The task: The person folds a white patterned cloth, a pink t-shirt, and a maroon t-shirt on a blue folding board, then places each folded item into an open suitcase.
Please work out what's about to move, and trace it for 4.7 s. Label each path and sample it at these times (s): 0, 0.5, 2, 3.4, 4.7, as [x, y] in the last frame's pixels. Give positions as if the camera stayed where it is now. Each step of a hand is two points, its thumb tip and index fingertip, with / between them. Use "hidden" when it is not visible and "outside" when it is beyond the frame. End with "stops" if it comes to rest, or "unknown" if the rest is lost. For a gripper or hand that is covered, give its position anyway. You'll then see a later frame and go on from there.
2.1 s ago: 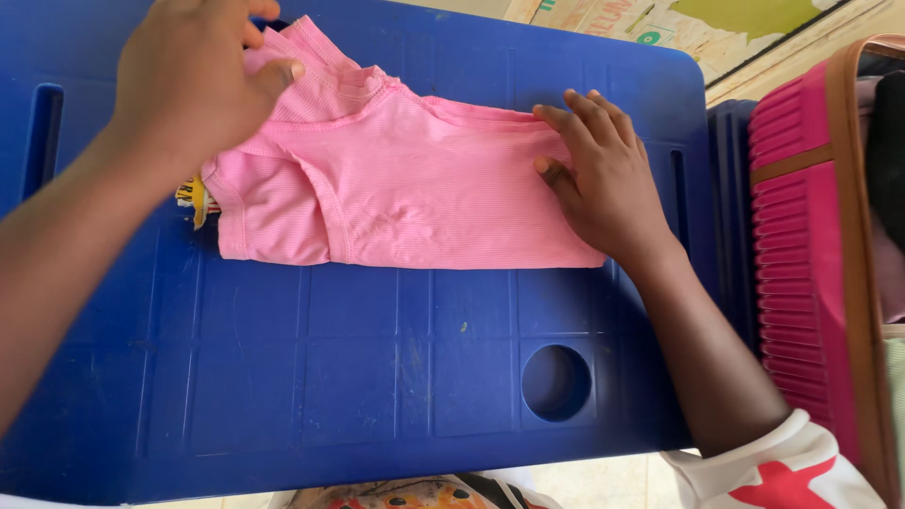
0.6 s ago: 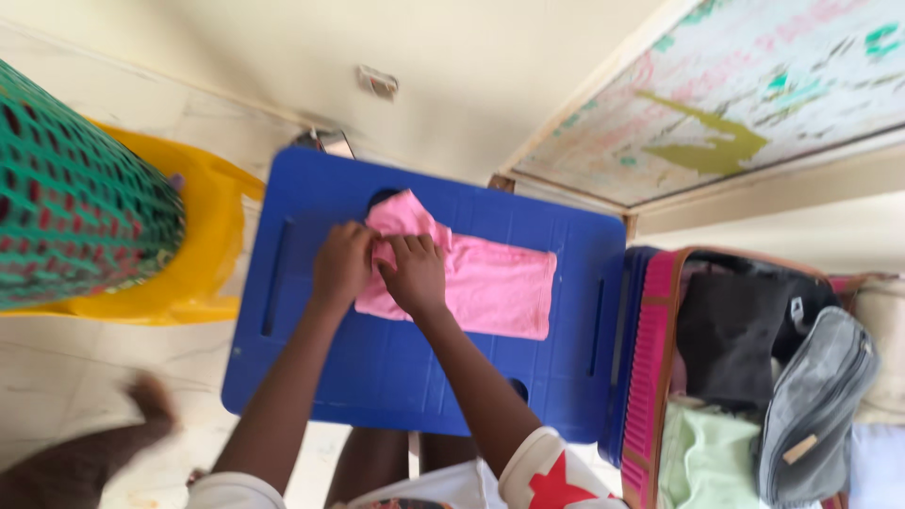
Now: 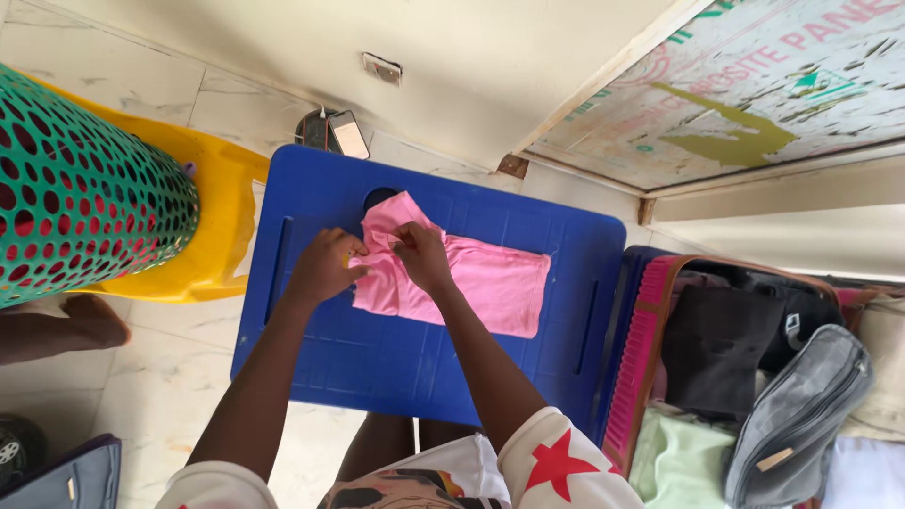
pink t-shirt: [452, 276] [452, 281] [447, 285] [433, 329] [445, 319]
left hand: [367, 271]/[362, 256] [346, 263]/[346, 259] [392, 253]/[389, 211] [321, 349]/[338, 343] [363, 371]/[361, 371]
right hand: [394, 244]/[397, 239] [392, 275]/[386, 257] [523, 291]/[541, 266] [508, 409]/[521, 404] [520, 411]/[519, 401]

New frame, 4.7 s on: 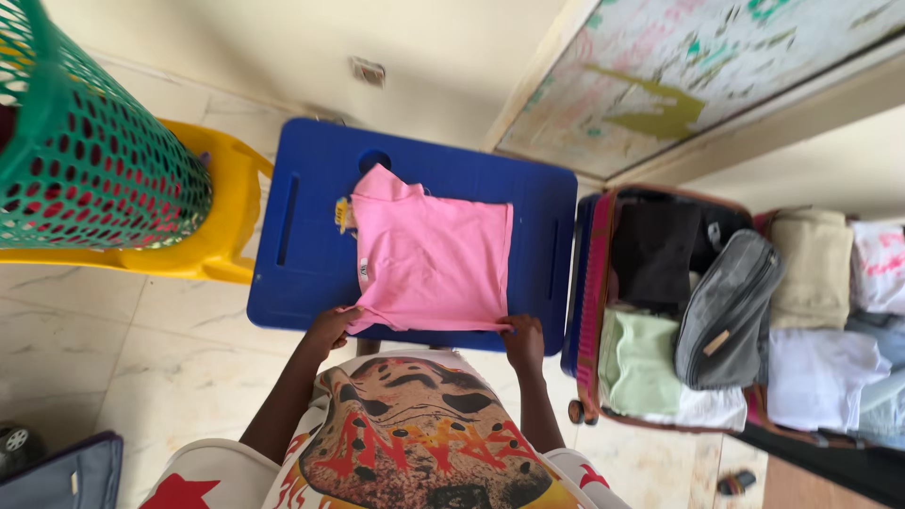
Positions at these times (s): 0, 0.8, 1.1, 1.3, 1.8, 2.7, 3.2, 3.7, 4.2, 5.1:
pink t-shirt: [430, 257] [429, 245] [429, 240] [431, 239] [430, 241] [448, 223] [440, 240] [444, 222] [443, 222] [441, 211]
left hand: [360, 312]/[358, 315] [360, 315]/[364, 311] [382, 302]/[364, 270] [387, 290]/[382, 256] [383, 258]/[382, 257] [355, 277]/[363, 275] [364, 276]/[360, 273] [377, 248]/[363, 244] [371, 248]/[369, 236] [391, 269]/[400, 233]
right hand: [502, 331]/[500, 322] [497, 312]/[501, 303] [496, 303]/[504, 297] [499, 290]/[507, 286] [500, 293]/[505, 282] [517, 303]/[515, 292] [508, 304]/[510, 301] [502, 278]/[519, 255] [422, 248]/[422, 239] [424, 267]/[441, 234]

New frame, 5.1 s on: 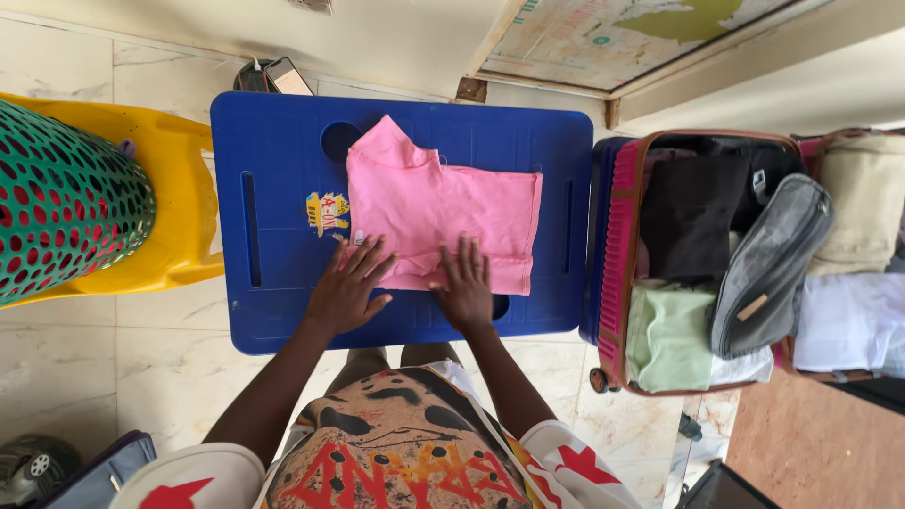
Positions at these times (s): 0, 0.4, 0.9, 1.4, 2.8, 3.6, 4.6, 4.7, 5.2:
pink t-shirt: [438, 215] [440, 215] [440, 218] [443, 227] [433, 242] [453, 239] [485, 246] stops
left hand: [392, 298]/[395, 253] [392, 266]/[387, 224] [410, 164]/[408, 144] [408, 185]/[407, 181] [358, 204]/[349, 204] [498, 214]/[513, 191] [506, 212]/[508, 212] [504, 209]/[506, 211] [526, 214]/[543, 200]
right hand: [428, 280]/[443, 240] [517, 247]/[550, 219] [510, 179]/[518, 168] [530, 206]/[526, 195] [419, 210]/[420, 205] [526, 264]/[559, 255] [502, 276]/[504, 261] [503, 279]/[506, 263] [514, 278]/[522, 256]

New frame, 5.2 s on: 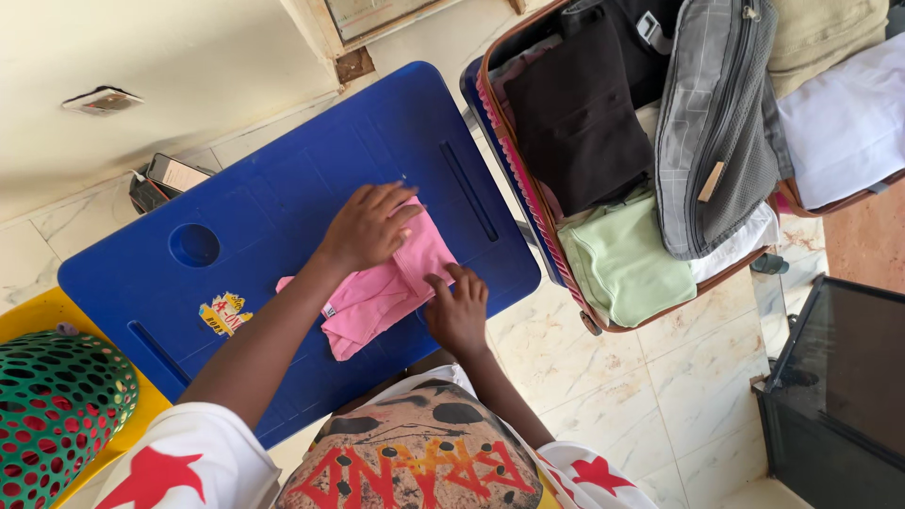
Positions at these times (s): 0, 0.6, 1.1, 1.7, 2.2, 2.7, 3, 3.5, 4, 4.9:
pink t-shirt: [382, 283] [383, 281] [369, 299] [369, 309] [391, 312] [452, 349] [578, 367] [652, 360] [670, 337] outside
left hand: [407, 235]/[416, 211] [404, 212]/[416, 209] [314, 291]/[320, 293] [352, 290]/[348, 258] [368, 292]/[334, 284] [421, 329]/[431, 314] [537, 353]/[543, 326] [630, 359]/[628, 321] [652, 341]/[639, 310] outside
right hand: [434, 300]/[429, 275] [449, 273]/[454, 260] [377, 360]/[359, 343] [348, 343]/[365, 294] [400, 330]/[447, 304] [495, 339]/[470, 326] [626, 378]/[615, 325] [703, 347]/[687, 307] [713, 314]/[688, 303] outside

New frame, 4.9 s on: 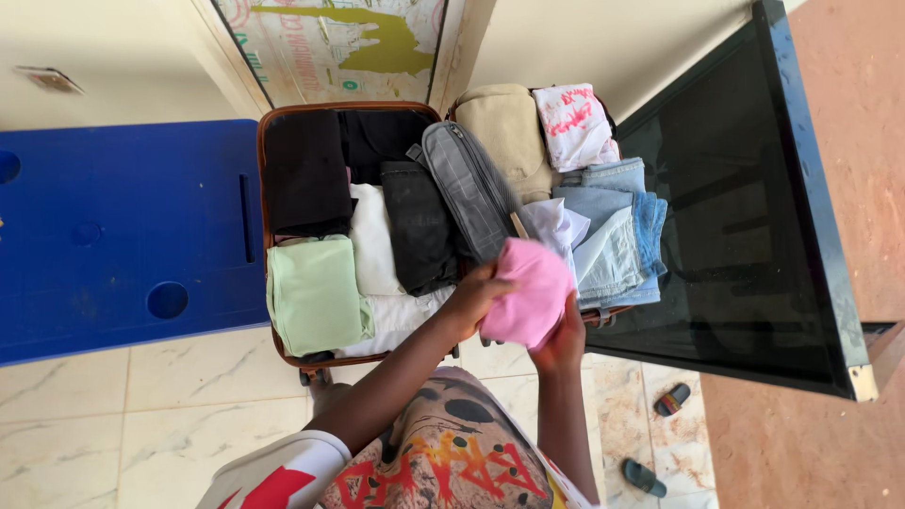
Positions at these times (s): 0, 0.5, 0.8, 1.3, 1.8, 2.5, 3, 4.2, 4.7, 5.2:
pink t-shirt: [527, 294] [397, 279] [383, 262] [394, 255] [392, 246] [396, 266] [369, 278] [312, 302] [314, 302] [323, 304]
gray zippered suitcase divider flap: [474, 189] [474, 189] [474, 189] [474, 189] [474, 189] [474, 189] [474, 189] [474, 215] [518, 211] [532, 195]
left hand: [515, 286]/[524, 266] [389, 312]/[386, 297] [386, 296]/[390, 293] [362, 264]/[350, 270] [364, 259]/[365, 241] [364, 264]/[365, 256] [333, 259]/[344, 269] [356, 311]/[338, 272] stops
right hand: [566, 295]/[544, 277] [398, 242]/[383, 223] [368, 222]/[356, 203] [401, 247]/[416, 235] [415, 228]/[414, 217] [408, 252]/[407, 235] [370, 268]/[378, 226] [450, 262]/[474, 237] [576, 200]/[575, 198] [406, 261]/[406, 247]

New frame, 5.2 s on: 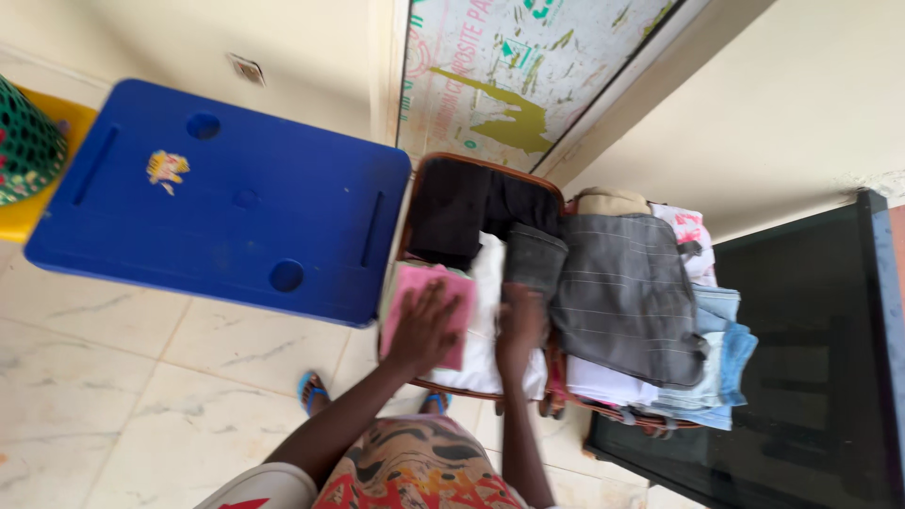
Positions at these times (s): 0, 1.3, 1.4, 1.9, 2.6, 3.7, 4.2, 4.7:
pink t-shirt: [428, 317] [399, 287] stops
left hand: [460, 332]/[457, 296] [193, 234]/[196, 207] [167, 228]/[171, 197] [74, 171]/[78, 142] outside outside outside outside
right hand: [516, 306]/[517, 294] [202, 230]/[205, 200] [177, 219]/[177, 186] [110, 171]/[113, 137] outside outside outside outside

